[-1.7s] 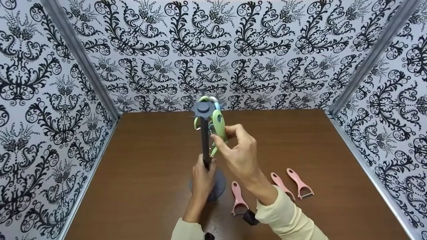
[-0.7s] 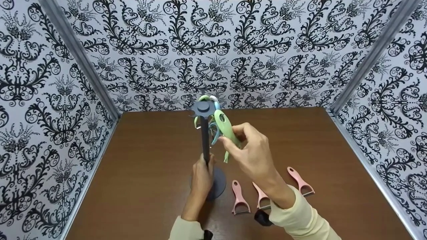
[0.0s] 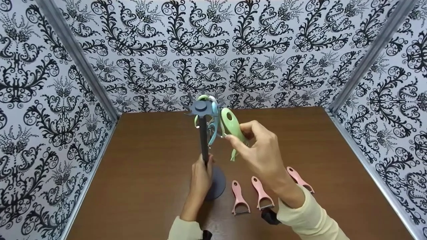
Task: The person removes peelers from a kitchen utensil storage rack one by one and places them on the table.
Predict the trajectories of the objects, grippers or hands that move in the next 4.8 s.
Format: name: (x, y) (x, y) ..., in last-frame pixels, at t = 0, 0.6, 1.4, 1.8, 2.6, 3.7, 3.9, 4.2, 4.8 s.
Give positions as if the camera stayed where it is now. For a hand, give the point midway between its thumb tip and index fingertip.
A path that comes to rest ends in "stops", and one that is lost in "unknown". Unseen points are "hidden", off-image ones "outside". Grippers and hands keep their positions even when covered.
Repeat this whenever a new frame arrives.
green peeler: (234, 130) (250, 125) (250, 125) (251, 126) (247, 131) (236, 145) (235, 146) (234, 150) (230, 157)
right hand: (234, 136) (249, 130) (250, 129) (250, 130) (246, 135) (237, 149) (235, 151) (234, 155) (231, 160)

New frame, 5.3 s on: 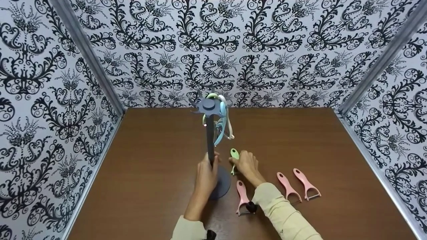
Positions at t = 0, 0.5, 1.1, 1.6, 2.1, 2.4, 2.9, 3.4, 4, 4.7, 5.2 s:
right hand: (235, 162) (235, 162) (236, 161) (243, 152) (248, 133) (248, 125) (240, 126) (228, 128) (222, 126) stops

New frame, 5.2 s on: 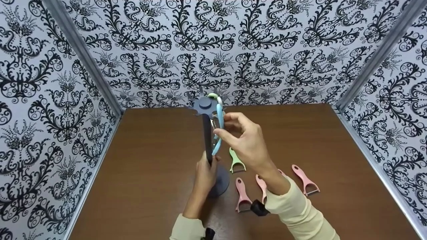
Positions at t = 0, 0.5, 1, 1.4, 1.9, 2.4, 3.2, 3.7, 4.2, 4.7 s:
blue peeler: (221, 125) (222, 126) (226, 127) (231, 127) (236, 126) (238, 125) (244, 121) (258, 118) (269, 118) (272, 120)
right hand: (218, 127) (218, 130) (222, 131) (228, 130) (232, 128) (235, 127) (241, 123) (254, 120) (265, 119) (270, 120)

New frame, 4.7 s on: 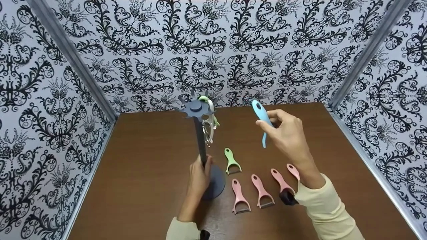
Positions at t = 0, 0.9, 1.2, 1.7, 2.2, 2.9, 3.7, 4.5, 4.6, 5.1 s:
blue peeler: (264, 120) (264, 124) (261, 127) (258, 130) (254, 135) (254, 139) (251, 144) (246, 149) (246, 149) (244, 152)
right hand: (262, 121) (263, 126) (261, 128) (260, 132) (257, 137) (255, 142) (252, 148) (249, 154) stops

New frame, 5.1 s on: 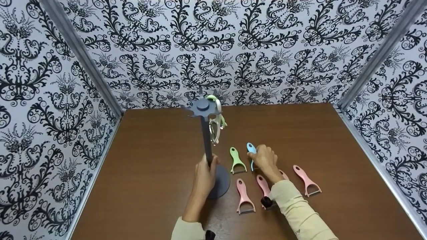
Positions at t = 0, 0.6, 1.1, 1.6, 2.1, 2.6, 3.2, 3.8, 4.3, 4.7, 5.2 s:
right hand: (253, 157) (251, 159) (250, 160) (252, 155) (248, 139) (243, 130) (227, 122) (217, 122) (216, 126) (219, 129) (221, 129)

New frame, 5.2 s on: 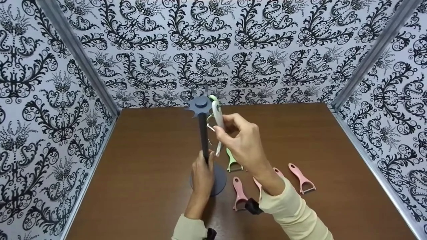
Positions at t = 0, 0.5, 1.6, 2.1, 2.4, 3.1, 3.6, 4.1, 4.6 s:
white peeler: (220, 123) (227, 123) (233, 121) (246, 119) (256, 118) (277, 119) (281, 124) (281, 127) (278, 133)
right hand: (217, 126) (225, 126) (230, 123) (243, 120) (253, 120) (275, 120) (280, 124) (281, 128) (278, 134)

